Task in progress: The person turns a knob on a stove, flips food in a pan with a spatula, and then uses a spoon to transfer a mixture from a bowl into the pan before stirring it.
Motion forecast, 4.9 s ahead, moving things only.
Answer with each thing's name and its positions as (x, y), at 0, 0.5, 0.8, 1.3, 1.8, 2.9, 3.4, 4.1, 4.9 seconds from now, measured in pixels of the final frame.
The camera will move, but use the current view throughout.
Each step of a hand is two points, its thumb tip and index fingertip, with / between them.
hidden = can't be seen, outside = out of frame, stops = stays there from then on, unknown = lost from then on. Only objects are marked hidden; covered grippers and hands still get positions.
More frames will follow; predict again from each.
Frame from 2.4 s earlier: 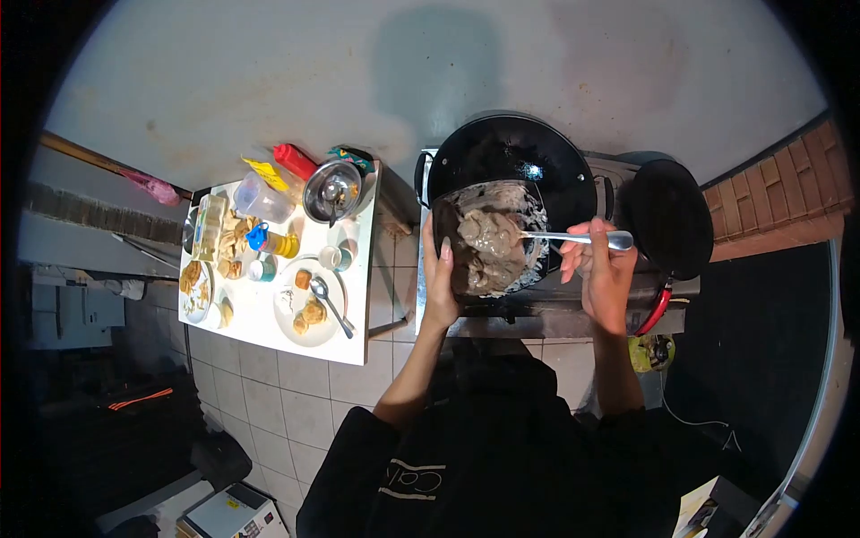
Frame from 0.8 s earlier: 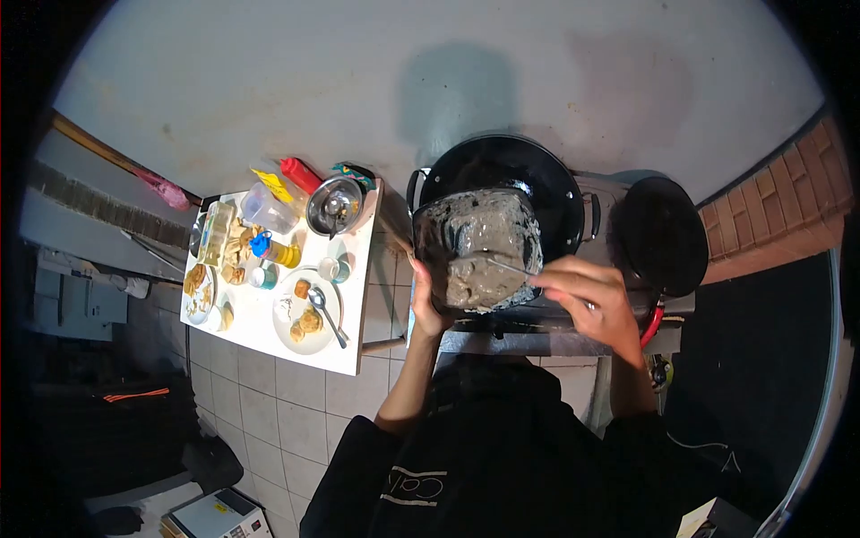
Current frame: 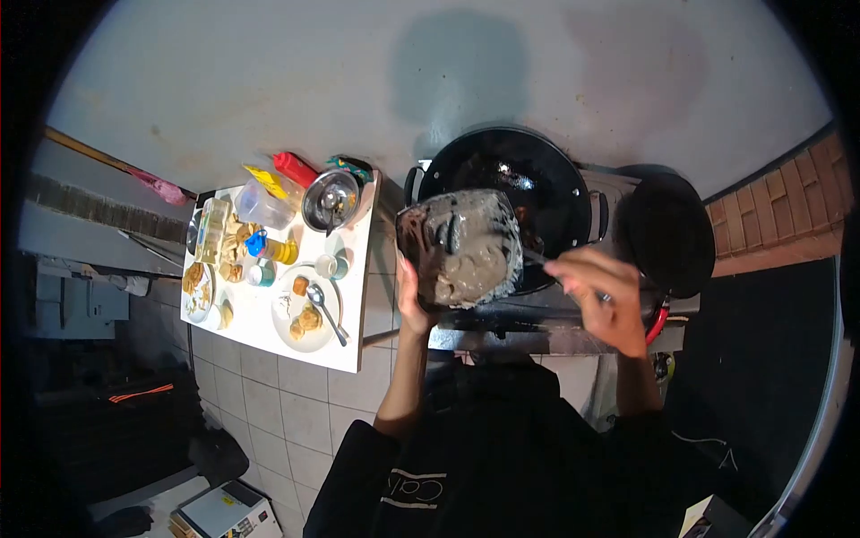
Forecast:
black square bowl of batter: (460, 249) (455, 226) (456, 221) (441, 221) (431, 217) (442, 146) (400, 168) (378, 197) (425, 183)
long metal spoon: (524, 253) (508, 259) (504, 245) (499, 224) (497, 189) (577, 153) (529, 174) (527, 175) (572, 156)
left hand: (394, 262)/(406, 231) (397, 235)/(407, 211) (394, 228)/(416, 208) (394, 229)/(406, 204) (386, 211)/(383, 192) (405, 132)/(405, 129) (347, 168)/(345, 163) (323, 200)/(328, 195) (381, 178)/(378, 166)
right hand: (569, 274)/(555, 262) (544, 252)/(525, 261) (538, 230)/(515, 242) (544, 200)/(524, 215) (533, 159)/(519, 178) (617, 135)/(601, 144) (543, 150)/(541, 163) (541, 167)/(537, 171) (612, 144)/(597, 150)

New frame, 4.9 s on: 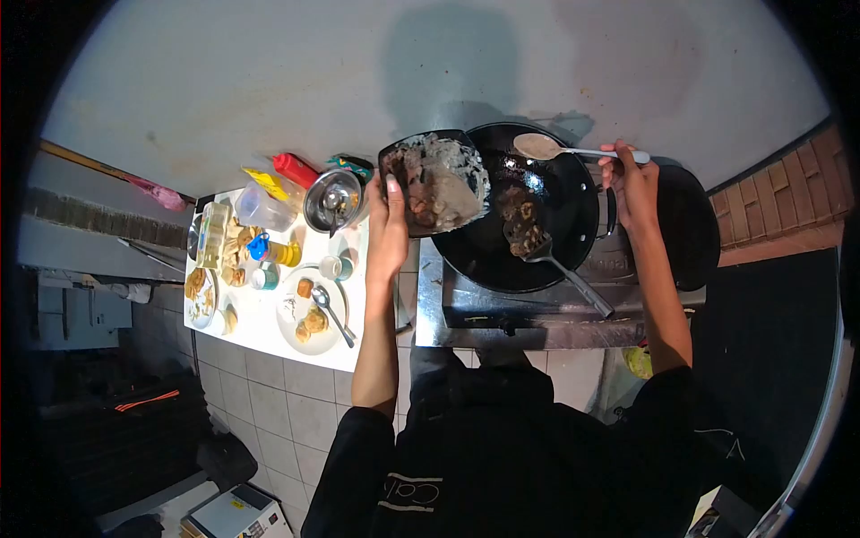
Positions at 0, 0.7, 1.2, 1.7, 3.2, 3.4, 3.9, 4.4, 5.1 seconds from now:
black square bowl of batter: (433, 182) (468, 176) (445, 183) (451, 194) (448, 182) (446, 183) (448, 190) (455, 200) (472, 201)
long metal spoon: (580, 151) (534, 169) (510, 177) (514, 211) (529, 169) (522, 174) (514, 175) (526, 199) (528, 257)
left hand: (388, 177)/(383, 165) (418, 183)/(421, 163) (397, 203)/(388, 180) (406, 211)/(394, 187) (405, 195)/(395, 174) (400, 196)/(388, 174) (388, 217)/(376, 188) (398, 228)/(388, 195) (422, 223)/(403, 189)
right hand: (620, 138)/(605, 145) (568, 177)/(554, 172) (558, 183)/(541, 181) (553, 187)/(533, 204) (584, 144)/(561, 159) (564, 148)/(543, 163) (566, 187)/(547, 178) (572, 241)/(563, 218) (562, 283)/(554, 275)

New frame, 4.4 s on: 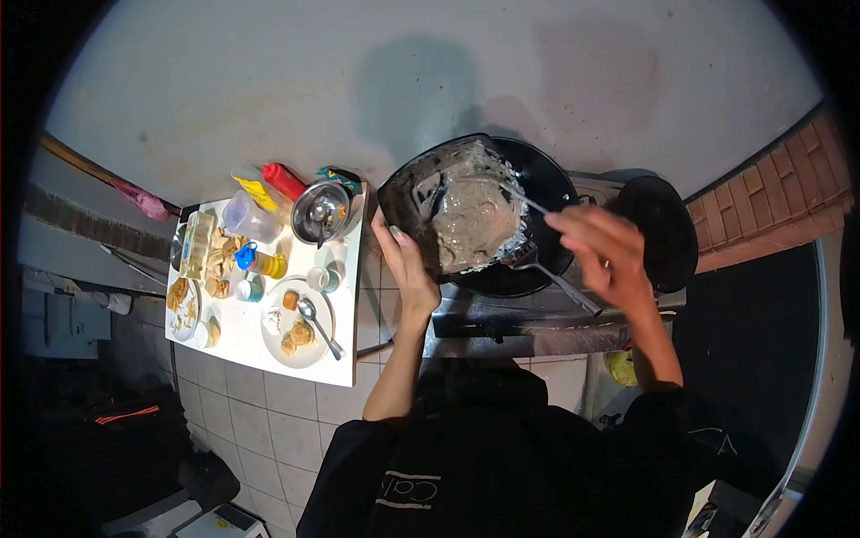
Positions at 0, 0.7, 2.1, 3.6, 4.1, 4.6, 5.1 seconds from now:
black square bowl of batter: (453, 204) (470, 205) (467, 215) (401, 179) (367, 172) (368, 176) (369, 180)
long metal spoon: (524, 199) (523, 257) (527, 224) (517, 224) (501, 257) (495, 259) (492, 259)
left hand: (400, 230)/(387, 200) (424, 224)/(403, 194) (430, 232)/(406, 209) (356, 192)/(356, 182) (320, 187)/(324, 175) unknown
right hand: (566, 237)/(559, 215) (555, 280)/(548, 272) (583, 205)/(554, 218) (583, 227)/(550, 230) (534, 251)/(517, 258) (510, 249)/(499, 258) (510, 242)/(501, 261)

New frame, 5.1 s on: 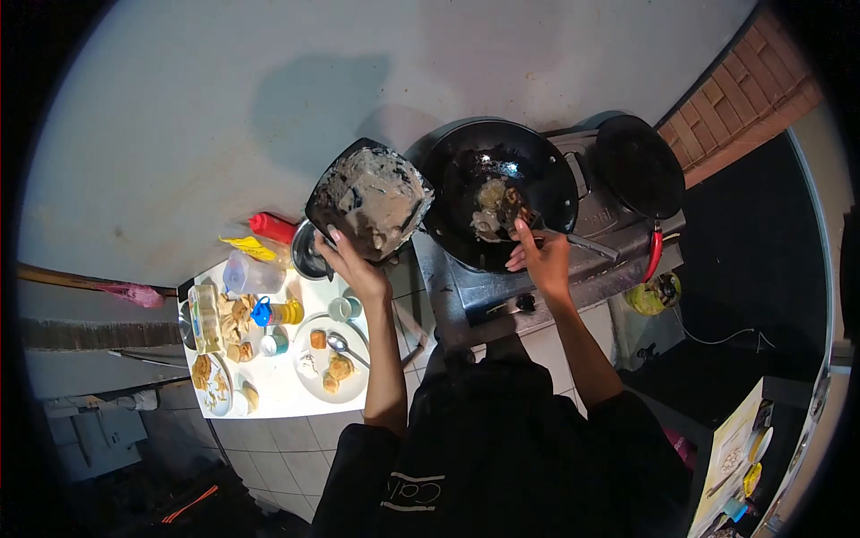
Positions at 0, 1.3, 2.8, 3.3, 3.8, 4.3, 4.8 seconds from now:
black square bowl of batter: (370, 200) (375, 202) (383, 195) (378, 191) (384, 194) (394, 196) (423, 197)
long metal spoon: (508, 238) (529, 232) (535, 213) (530, 214) (546, 208) (557, 199) (503, 208)
left hand: (331, 232)/(325, 218) (333, 232)/(323, 220) (343, 218)/(328, 210) (337, 215)/(323, 207) (342, 214)/(328, 205) (352, 212)/(336, 206) (381, 212)/(363, 200)
right hand: (521, 218)/(515, 238) (553, 204)/(541, 228) (587, 183)/(559, 208) (582, 185)/(557, 208) (596, 186)/(569, 204) (622, 180)/(589, 195) (541, 197)/(527, 206)

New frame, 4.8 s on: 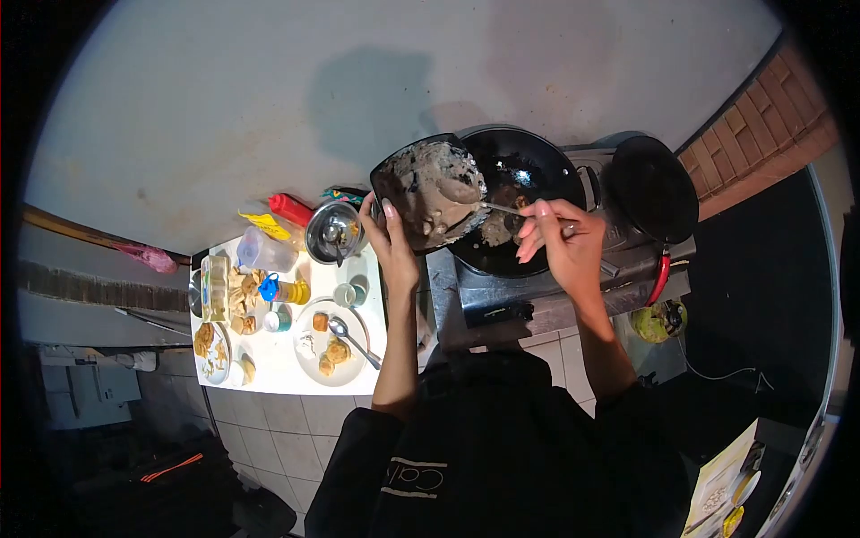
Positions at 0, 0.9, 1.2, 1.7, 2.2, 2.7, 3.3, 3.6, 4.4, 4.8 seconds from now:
black square bowl of batter: (430, 192) (457, 217) (463, 228) (459, 231) (426, 231) (440, 230) (481, 229) (498, 233) (592, 270) (592, 336)
long metal spoon: (500, 208) (515, 250) (538, 254) (540, 255) (495, 245) (501, 258) (539, 248) (562, 259) (637, 276) (631, 333)
left hand: (388, 202)/(374, 189) (416, 240)/(398, 221) (413, 260)/(393, 237) (416, 256)/(404, 237) (378, 261)/(374, 239) (390, 248)/(386, 229) (417, 241)/(427, 210) (439, 237)/(440, 209) (554, 257)/(541, 225) (559, 314)/(554, 279)
right hand: (538, 201)/(524, 209) (541, 257)/(529, 247) (567, 259)/(553, 249) (566, 252)/(554, 243) (538, 242)/(524, 234) (541, 267)/(528, 254) (570, 280)/(565, 258) (587, 296)/(586, 278) (664, 260)/(653, 271) (660, 306)/(647, 316)

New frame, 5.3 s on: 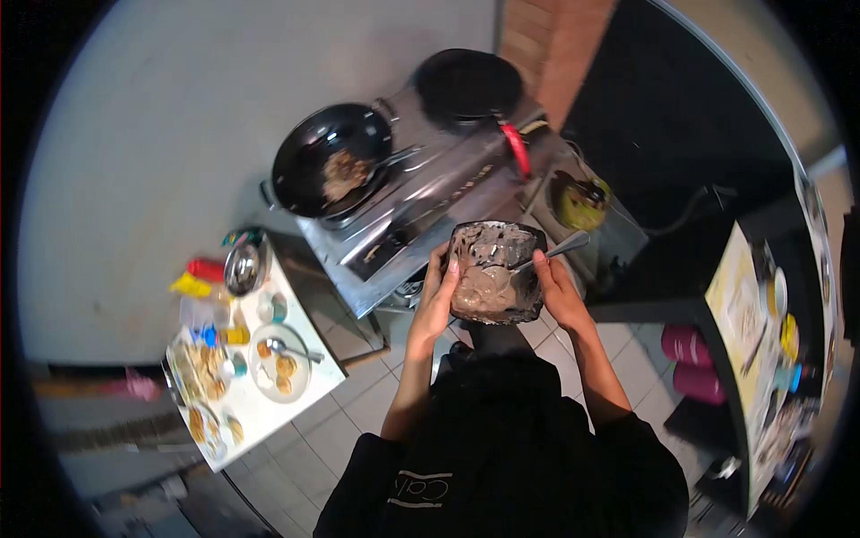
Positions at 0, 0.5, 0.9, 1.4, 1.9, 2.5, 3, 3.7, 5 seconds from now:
black square bowl of batter: (496, 272) (651, 316) (722, 301) (741, 261) (750, 255) stops
long metal spoon: (540, 257) (684, 329) (746, 311) (760, 268) (766, 258) hidden hidden hidden hidden
left hand: (454, 256)/(458, 240) (646, 283)/(640, 273) (717, 274)/(698, 265) (740, 241)/(724, 236) (734, 231)/(726, 229) (494, 259)/(490, 240) (347, 283)/(345, 270) (287, 216)/(283, 215) (269, 216)/(269, 210)
right hand: (540, 249)/(535, 245) (680, 321)/(660, 323) (745, 311)/(727, 312) (747, 281)/(742, 279) (754, 288)/(750, 290) (572, 232)/(568, 229) (442, 180)/(441, 153) (402, 163)/(398, 150) (396, 137)/(393, 138)

